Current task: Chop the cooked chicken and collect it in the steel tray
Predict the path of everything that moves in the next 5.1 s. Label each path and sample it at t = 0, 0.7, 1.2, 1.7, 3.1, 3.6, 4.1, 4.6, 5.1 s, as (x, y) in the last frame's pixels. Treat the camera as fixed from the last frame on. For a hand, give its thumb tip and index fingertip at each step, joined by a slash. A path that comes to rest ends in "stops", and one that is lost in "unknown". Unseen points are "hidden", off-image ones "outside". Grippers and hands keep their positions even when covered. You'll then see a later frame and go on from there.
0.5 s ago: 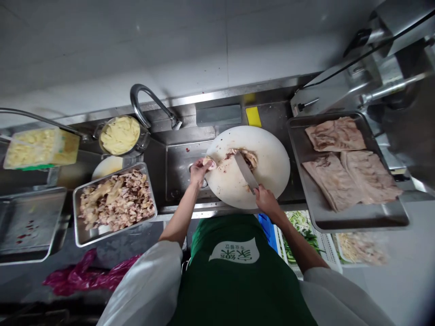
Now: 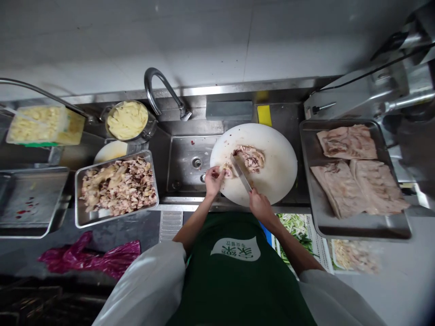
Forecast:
steel cleaver: (242, 176) (240, 170) (226, 162) (232, 162) (253, 170) (230, 165) (237, 159) (234, 157) (236, 161)
small chicken chunk: (215, 167) (212, 179) (209, 182) hidden (233, 170) hidden hidden hidden hidden
right hand: (250, 194)/(250, 194) (247, 189)/(247, 189) (234, 178)/(236, 179) (240, 178)/(241, 180) (258, 191)/(259, 191) (237, 182)/(238, 184) (242, 179)/(245, 179) (234, 182)/(237, 183) (241, 178)/(242, 178)

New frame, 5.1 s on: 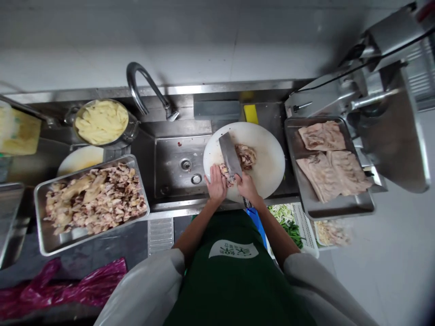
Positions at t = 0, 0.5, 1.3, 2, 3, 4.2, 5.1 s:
steel cleaver: (231, 158) (273, 183) (248, 169) (230, 161) (221, 163) (247, 175) (213, 156)
small chicken chunk: hidden hidden hidden hidden hidden (224, 157) (216, 174)
left hand: (223, 176)/(218, 164) (251, 155)/(255, 154) (231, 176)/(229, 169) (226, 179)/(227, 176) (227, 182)/(228, 181) (225, 153)/(223, 153) (216, 177)/(216, 177)
right hand: (238, 175)/(237, 175) (282, 204)/(280, 203) (255, 185)/(255, 186) (239, 179)/(239, 178) (230, 180)/(231, 180) (256, 191)/(256, 193) (226, 173)/(228, 174)

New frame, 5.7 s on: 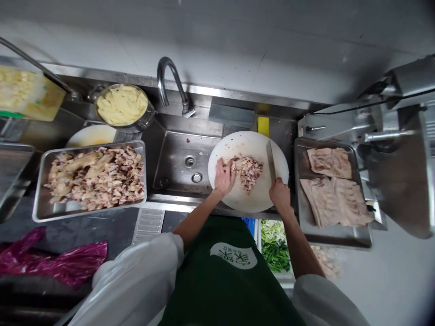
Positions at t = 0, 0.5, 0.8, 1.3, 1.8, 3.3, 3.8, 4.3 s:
steel cleaver: (272, 164) (273, 180) (259, 180) (257, 174) (180, 171) hidden hidden (257, 194)
pile of chopped chicken: (248, 171) (243, 176) (246, 173) (248, 172) (178, 168) hidden hidden hidden
left hand: (235, 171)/(231, 161) (246, 193)/(252, 168) (258, 192)/(259, 170) (264, 189)/(262, 172) (188, 178)/(175, 162) (234, 171)/(239, 173) (123, 180)/(121, 174) (186, 177)/(187, 175)
right hand: (274, 183)/(275, 183) (273, 195)/(273, 201) (256, 195)/(258, 201) (254, 193)/(251, 198) (183, 193)/(184, 194) unknown

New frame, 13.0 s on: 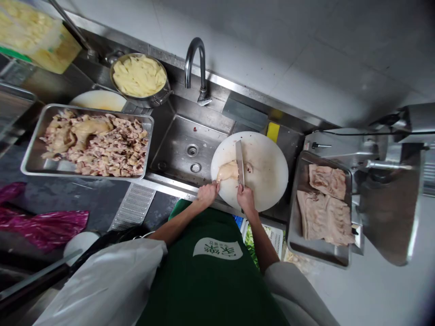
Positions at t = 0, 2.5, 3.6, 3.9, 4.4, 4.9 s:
steel cleaver: (240, 167) (231, 163) (229, 165) (234, 159) (259, 119) (238, 161)
cooked chicken leg: (228, 172) (222, 172) stops
right hand: (242, 180)/(239, 188) (231, 178)/(230, 188) (231, 180)/(230, 189) (234, 180)/(232, 185) (233, 175)/(231, 175) (237, 176)/(236, 184)

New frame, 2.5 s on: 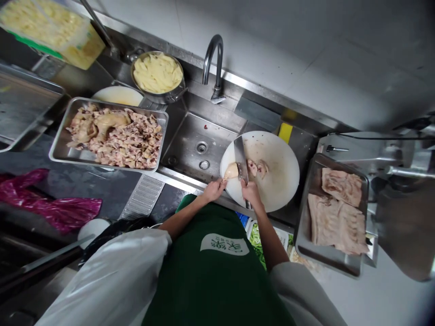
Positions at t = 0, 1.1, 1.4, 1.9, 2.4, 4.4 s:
steel cleaver: (241, 163) (239, 164) (245, 159) (276, 120) (249, 161) (246, 157)
left hand: (226, 182)/(224, 185) (224, 181)/(222, 183) (225, 179)/(222, 178) (223, 178)/(220, 180) (224, 177)/(223, 177) (231, 174)/(231, 170)
right hand: (241, 178)/(239, 188) (241, 180)/(239, 188) (245, 180)/(241, 185) (245, 174)/(242, 174) (247, 176)/(245, 184) (246, 173)/(243, 181)

